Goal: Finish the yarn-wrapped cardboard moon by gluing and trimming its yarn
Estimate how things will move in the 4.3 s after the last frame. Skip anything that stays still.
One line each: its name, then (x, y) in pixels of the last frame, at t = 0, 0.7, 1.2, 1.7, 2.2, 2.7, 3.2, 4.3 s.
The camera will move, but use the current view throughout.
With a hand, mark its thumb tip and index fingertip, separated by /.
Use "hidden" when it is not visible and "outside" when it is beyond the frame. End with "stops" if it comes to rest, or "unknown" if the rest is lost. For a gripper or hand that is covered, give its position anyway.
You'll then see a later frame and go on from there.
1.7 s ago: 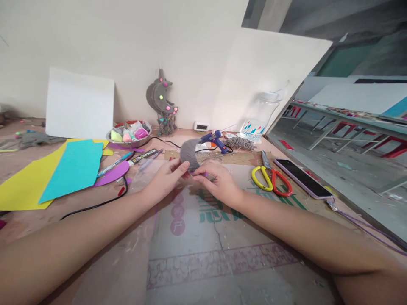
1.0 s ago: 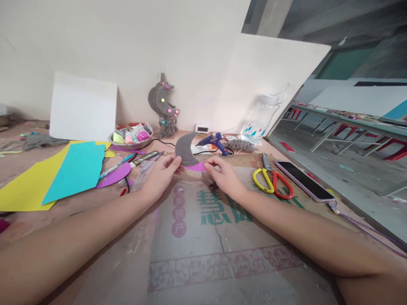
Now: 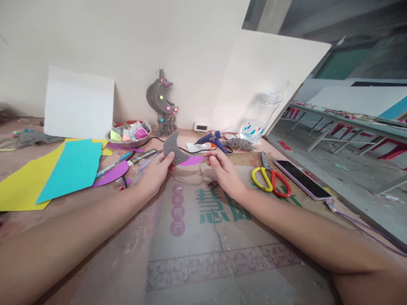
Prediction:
blue hot glue gun: (213, 140) (213, 140) (212, 138) (217, 143) (224, 152) (216, 166) (218, 167) (213, 172)
pink thread snips: (213, 184) (213, 184) (213, 184) (213, 184) (213, 184) (210, 182) (217, 190) (239, 206)
right hand: (212, 156)/(205, 157) (223, 147)/(225, 149) (216, 149)/(218, 142) unknown

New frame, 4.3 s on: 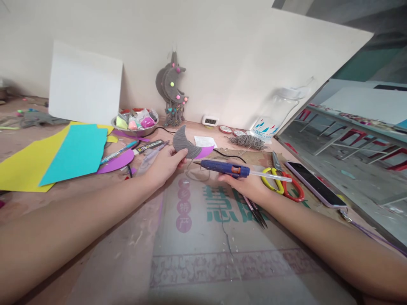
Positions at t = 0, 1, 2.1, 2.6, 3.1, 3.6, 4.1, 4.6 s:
blue hot glue gun: (227, 169) (227, 167) (229, 165) (231, 162) (232, 160) (234, 159) (234, 159) (239, 158)
right hand: (218, 175)/(223, 174) (217, 172)/(224, 173) (220, 170)/(223, 169) (222, 167)/(223, 165) (224, 165)/(226, 163) (224, 163)/(226, 160) (225, 163)/(226, 160) (230, 161)/(231, 161)

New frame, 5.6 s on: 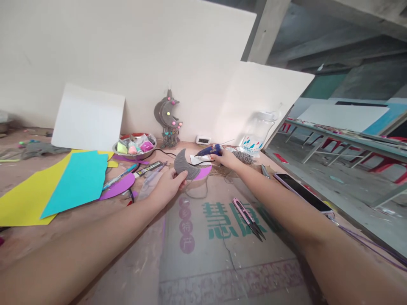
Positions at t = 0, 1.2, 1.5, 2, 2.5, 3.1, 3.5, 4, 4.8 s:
yarn-wrapped purple cardboard moon: (185, 167) (187, 172) (193, 175) (193, 176) (195, 175) (195, 176) (197, 178) (196, 178) (193, 174)
left hand: (192, 172)/(187, 177) (190, 175)/(187, 164) (197, 184)/(195, 177) (199, 187)/(193, 179) (200, 188)/(194, 180) (190, 175)/(194, 179) (191, 177)/(195, 182) (192, 177)/(196, 181) (191, 173)/(192, 166)
right hand: (212, 156)/(213, 156) (218, 170)/(215, 169) (224, 171)/(218, 168) (223, 177)/(217, 173) (224, 175)/(220, 174) (211, 183)/(205, 181) (212, 184)/(212, 185) (212, 180)/(210, 178) (207, 189)/(210, 194)

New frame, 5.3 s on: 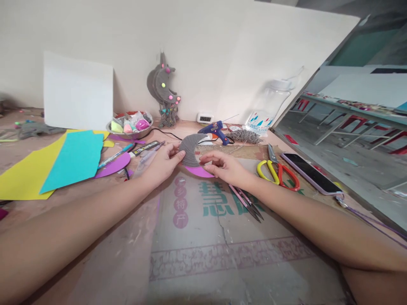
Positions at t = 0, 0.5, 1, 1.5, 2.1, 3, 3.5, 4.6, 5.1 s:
yarn-wrapped purple cardboard moon: (190, 153) (191, 156) (191, 155) (185, 150) (186, 150) (186, 150) (187, 148) (185, 146) (183, 144)
left hand: (188, 152)/(191, 149) (190, 154)/(194, 148) (190, 153)/(193, 150) (190, 152)/(191, 150) (191, 155)/(192, 146) (182, 147)/(183, 160) (190, 155)/(184, 164) (185, 150)/(182, 154) (185, 152)/(183, 153)
right hand: (205, 167)/(201, 161) (205, 167)/(205, 170) (210, 157)/(208, 158) (205, 166)/(208, 172) (205, 165)/(207, 171) (206, 163)/(209, 170) (209, 157)/(210, 164) (231, 160)/(226, 161) (231, 191)/(217, 187)

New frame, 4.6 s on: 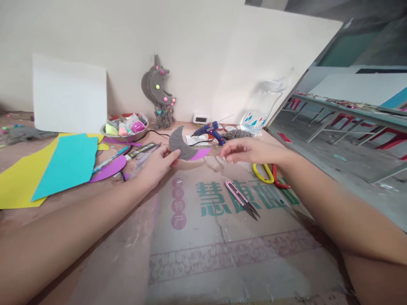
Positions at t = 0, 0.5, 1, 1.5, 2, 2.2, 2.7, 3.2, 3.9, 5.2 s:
pink thread snips: (242, 199) (236, 202) (220, 186) (211, 184) (199, 167) (200, 170) (203, 169) stops
right hand: (227, 160)/(222, 161) (228, 190)/(214, 186) (215, 180)/(208, 178) (221, 179)/(213, 182) (204, 173)/(201, 172) (201, 177)/(201, 168) (201, 174)/(203, 164) (202, 170)/(205, 164) (201, 170)/(206, 166) (201, 171)/(206, 168)

